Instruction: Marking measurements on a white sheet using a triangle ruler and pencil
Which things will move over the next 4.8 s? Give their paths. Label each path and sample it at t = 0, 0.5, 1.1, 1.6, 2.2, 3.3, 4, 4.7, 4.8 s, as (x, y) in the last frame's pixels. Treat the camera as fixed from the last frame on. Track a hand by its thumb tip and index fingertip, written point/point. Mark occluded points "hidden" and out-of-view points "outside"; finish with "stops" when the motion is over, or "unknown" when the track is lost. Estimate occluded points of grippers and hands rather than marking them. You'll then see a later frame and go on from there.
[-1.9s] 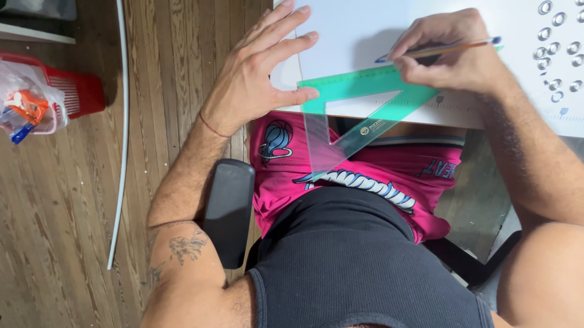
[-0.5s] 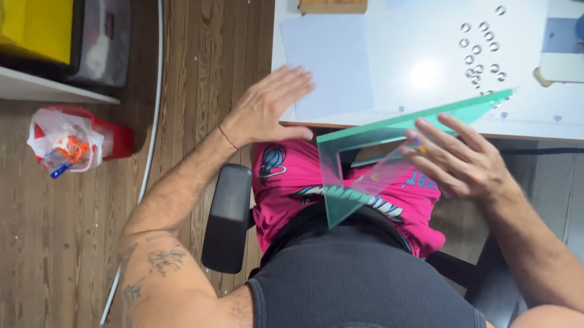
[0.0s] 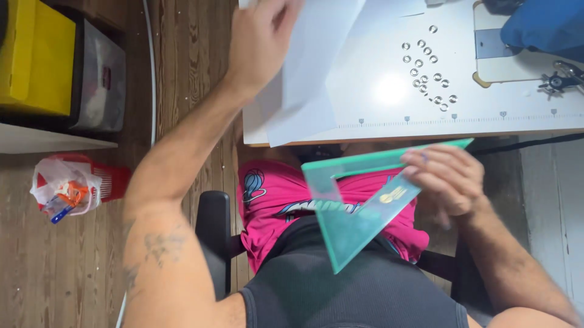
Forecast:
green triangle ruler: (370, 166) (354, 172) (371, 138) (347, 127) (349, 120) stops
orange pen with blue ends: (431, 178) (406, 187) (420, 172) (386, 144) (395, 144) (401, 145) (413, 131) (348, 104) (348, 104)
white sheet: (301, 123) (301, 123) (291, 102) (288, 104) (289, 98) stops
left hand: outside/(286, 24) (357, 25)/(337, 30) (289, 122)/(281, 92) (298, 127)/(289, 101) (306, 155)/(312, 128) (309, 165)/(319, 126) stops
right hand: (442, 229)/(406, 170) (389, 183)/(383, 175) (398, 161)/(397, 159) (377, 143)/(369, 142) (379, 141)/(376, 136) (386, 139)/(383, 138) (416, 133)/(395, 116) (323, 111)/(324, 112) (325, 111)/(324, 112)

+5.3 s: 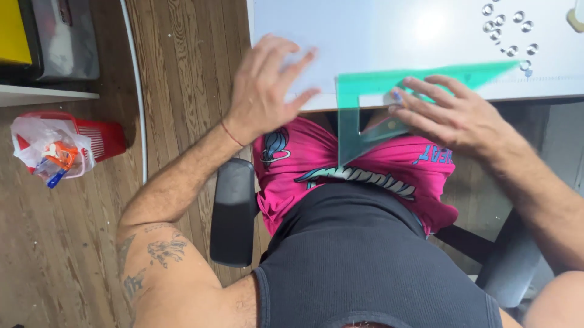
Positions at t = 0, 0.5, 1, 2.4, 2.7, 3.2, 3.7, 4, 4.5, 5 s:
green triangle ruler: (397, 85) (383, 96) (346, 93) (339, 93) stops
orange pen with blue ends: (401, 103) (402, 121) (364, 142) (360, 144) (358, 143) (357, 143) (357, 142) (361, 143) (398, 64) (386, 71)
white sheet: (315, 50) (325, 61) (329, 61) (322, 57) stops
left hand: (321, 91)/(313, 49) (278, 48)/(313, 46) (303, 99)/(294, 45) (295, 103)/(291, 45) (293, 104)/(291, 45) (300, 100)/(291, 45) stops
right hand: (415, 113)/(392, 106) (399, 128)/(385, 129) (359, 135)/(338, 129) (352, 136)/(332, 131) (348, 136)/(329, 132) (348, 135)/(328, 131) (345, 137)/(329, 130) (344, 139)/(330, 130) (368, 64)/(359, 63) (358, 79)/(355, 74)

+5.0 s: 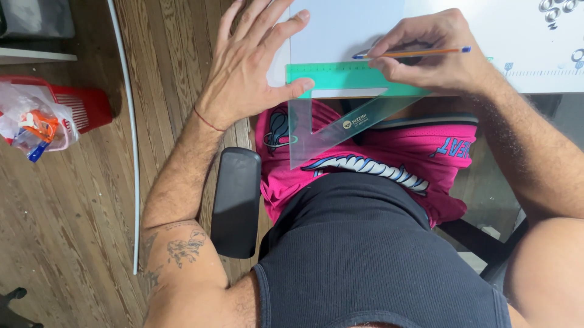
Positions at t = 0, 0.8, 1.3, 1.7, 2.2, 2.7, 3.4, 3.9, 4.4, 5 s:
green triangle ruler: (353, 79) (354, 79) (354, 80) (353, 79) (352, 83) (356, 81) (493, 107) outside (550, 104) (526, 78)
orange pen with blue ends: (412, 54) (426, 41) (425, 42) (435, 32) (379, 44) (395, 34) (524, 106) outside outside outside
white sheet: hidden hidden hidden hidden hidden hidden hidden (370, 77) (370, 77) (359, 53)
left hand: (314, 81)/(305, 16) (314, 81)/(306, 17) (315, 82)/(306, 18) (312, 83)/(306, 18) (310, 84)/(305, 18) (317, 82)/(307, 17) (316, 105)/(317, 62) unknown
right hand: (378, 61)/(375, 56) (390, 53)/(384, 53) (390, 56)/(383, 54) (399, 43)/(384, 42) (347, 60)/(339, 57) (355, 36)/(345, 43) (527, 196)/(527, 142) outside outside outside/(581, 109)

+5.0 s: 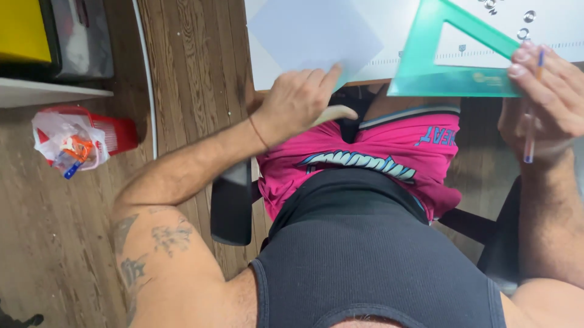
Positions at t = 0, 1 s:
green triangle ruler: (461, 50) (370, 46)
orange pen with blue ends: (534, 108) (413, 79)
white sheet: (315, 38) (287, 42)
left hand: (353, 107)/(334, 77) (312, 81)/(315, 55)
right hand: (517, 76)/(510, 69) (392, 81)/(384, 66)

